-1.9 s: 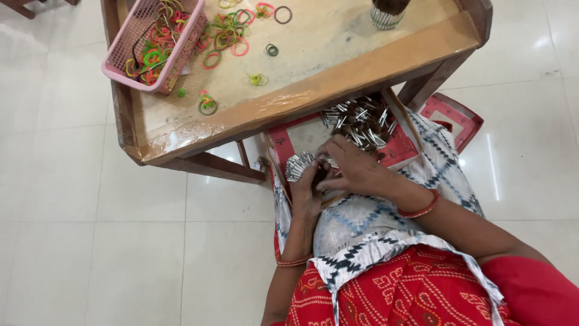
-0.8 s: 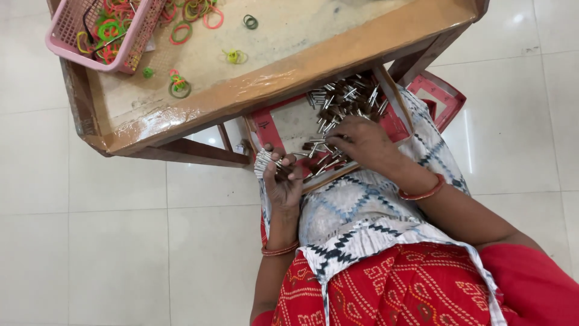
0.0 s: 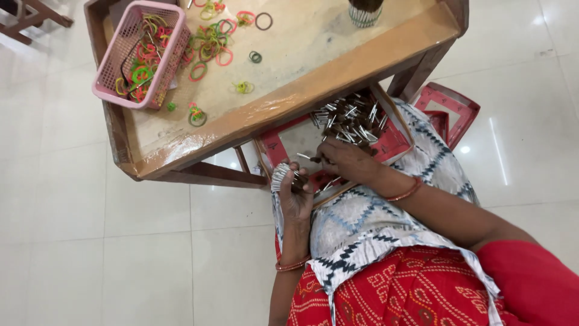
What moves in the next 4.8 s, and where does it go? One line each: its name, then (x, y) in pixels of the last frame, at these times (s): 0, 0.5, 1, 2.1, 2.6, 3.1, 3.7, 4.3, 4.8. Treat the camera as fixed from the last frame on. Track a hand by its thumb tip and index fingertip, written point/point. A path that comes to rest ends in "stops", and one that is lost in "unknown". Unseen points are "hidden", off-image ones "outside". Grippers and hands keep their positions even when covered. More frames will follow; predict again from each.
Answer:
large bundle of brush heads: (288, 178) (300, 172) (306, 172) (297, 172) (280, 177) (297, 173) (287, 177) (285, 174) (292, 174)
left hand: (289, 173)/(286, 162) (308, 168)/(311, 164) (323, 172)/(314, 160) (304, 167)/(303, 161) (283, 173)/(284, 167) (308, 167)/(302, 162) (293, 171)/(289, 165) (291, 169)/(288, 164) (300, 168)/(298, 163)
right hand: (324, 166)/(321, 157) (325, 185)/(316, 179) (328, 164)/(319, 159) (318, 179)/(305, 172) (320, 172)/(323, 165) (320, 171)/(319, 166) (318, 161)/(316, 156) (338, 165)/(331, 169) (327, 165)/(326, 155)

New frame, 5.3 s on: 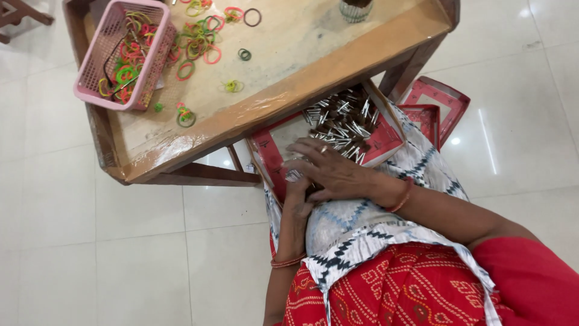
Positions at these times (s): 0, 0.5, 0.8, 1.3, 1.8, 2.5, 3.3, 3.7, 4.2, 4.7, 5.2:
large bundle of brush heads: (296, 177) (296, 170) (297, 170) (303, 168) (298, 171) hidden hidden (289, 172) (287, 173) (301, 169) (296, 167)
left hand: (313, 174)/(310, 165) (306, 167)/(306, 162) (307, 167)/(307, 162) (318, 169)/(311, 160) (315, 169)/(306, 159) (321, 175)/(314, 159) (323, 179)/(317, 161) (297, 167)/(296, 162) (298, 168)/(297, 162) (317, 170)/(309, 158) (301, 164)/(304, 162)
right hand: (312, 198)/(287, 165) (356, 145)/(343, 136) (359, 147)/(357, 148) (326, 172)/(328, 166) (323, 183)/(323, 165) (319, 200)/(285, 177) (318, 200)/(289, 181) (359, 134)/(358, 127) (341, 166)/(346, 162) (324, 170)/(324, 164) (312, 183)/(305, 171)

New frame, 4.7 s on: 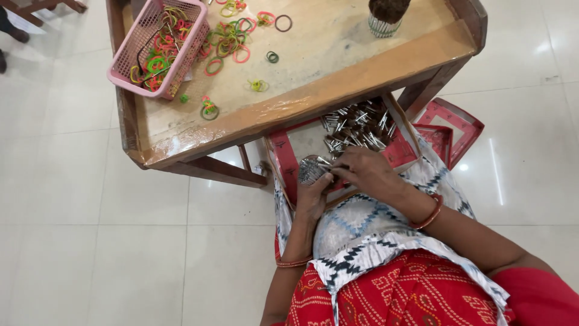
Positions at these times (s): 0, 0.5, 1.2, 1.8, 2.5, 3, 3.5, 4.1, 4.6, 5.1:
large bundle of brush heads: (314, 170) (308, 168) (308, 171) (313, 179) (319, 172) (307, 170) (306, 174) (297, 175) (299, 173) (308, 175)
yellow rubber band: (260, 86) (260, 86) (260, 86) (263, 74) (265, 64) (323, 78) (334, 169) (350, 139) (276, 67) (276, 67)
yellow rubber band: (256, 85) (256, 85) (256, 85) (258, 76) (260, 67) (318, 81) (334, 170) (348, 136) (343, 145) (337, 154)
left hand: (330, 173)/(322, 160) (313, 165)/(317, 164) (314, 168)/(317, 165) (334, 180)/(329, 164) (336, 174)/(331, 170) (323, 168)/(324, 162) (321, 174)/(312, 163) (307, 171)/(306, 168) (310, 172)/(309, 166) (325, 178)/(313, 162)
right hand: (338, 173)/(337, 167) (325, 185)/(319, 173) (330, 173)/(332, 166) (322, 205)/(304, 169) (260, 58)/(261, 59) (319, 63)/(318, 66) (326, 161)/(323, 163) (355, 136)/(349, 129) (320, 132)/(316, 126) (343, 146)/(330, 143)

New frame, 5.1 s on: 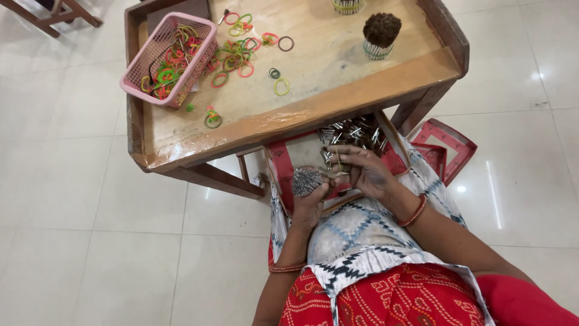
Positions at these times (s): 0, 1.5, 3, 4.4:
large bundle of brush heads: (308, 181) (321, 185) (309, 175) (355, 45)
yellow rubber band: (337, 161) hidden (307, 189) hidden
left hand: (325, 184)/(314, 169) (332, 185)/(310, 161) (332, 175)/(316, 160) (315, 174)/(301, 151)
right hand: (343, 154)/(331, 151) (311, 213)/(299, 168) (339, 141)/(322, 145) (324, 41)/(333, 37)

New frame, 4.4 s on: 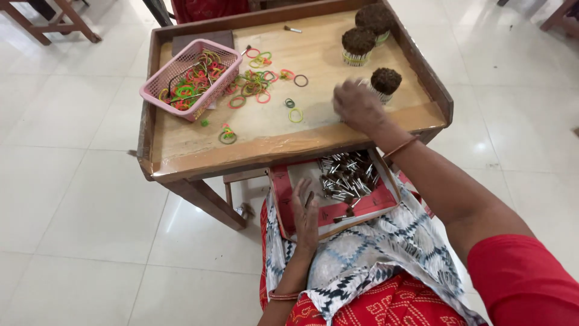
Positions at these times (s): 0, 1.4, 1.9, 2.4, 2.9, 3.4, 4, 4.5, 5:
large bundle of brush heads: (360, 96) (348, 97) (357, 91) (351, 100) stops
small bundle of brush heads: hidden hidden hidden hidden (325, 212) (317, 203) (321, 206) (314, 202) (318, 214)
left hand: (316, 201)/(303, 179) (318, 197)/(320, 184) (347, 218)/(349, 222) (352, 223)/(350, 226) (337, 212)/(339, 211) (326, 199)/(332, 196) (331, 208)/(337, 206) (315, 200)/(323, 199) (329, 216)/(334, 209)
right hand: (337, 88)/(345, 87) (332, 100)/(338, 90) (342, 90)/(346, 88) (355, 201)/(353, 191) (352, 203)/(355, 200) (333, 208)/(328, 201) (349, 202)/(334, 198) (334, 209)/(324, 203) (331, 208)/(325, 200)

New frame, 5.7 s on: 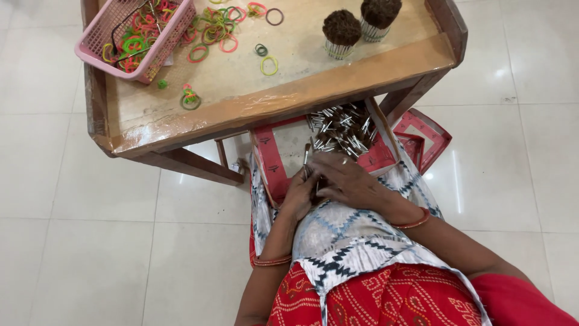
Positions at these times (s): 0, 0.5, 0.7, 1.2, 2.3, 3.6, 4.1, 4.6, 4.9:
small bundle of brush heads: (309, 176) (305, 171) (294, 171) (287, 171) (305, 170) (295, 165) (283, 174) (285, 172) (290, 173)
left hand: (315, 170)/(321, 166) (305, 163)/(312, 168) (297, 164)/(305, 167) (282, 164)/(293, 164) (306, 165)/(314, 162) (289, 160)/(297, 154) (278, 165)/(284, 160) (280, 163)/(287, 160) (289, 163)/(298, 160)
right hand: (318, 192)/(310, 169) (326, 190)/(321, 185) (333, 180)/(329, 175) (338, 151)/(335, 147) (323, 159)/(319, 154) (311, 164)/(313, 158) (318, 170)/(320, 165) (328, 167)/(326, 160) (328, 163)/(326, 153)

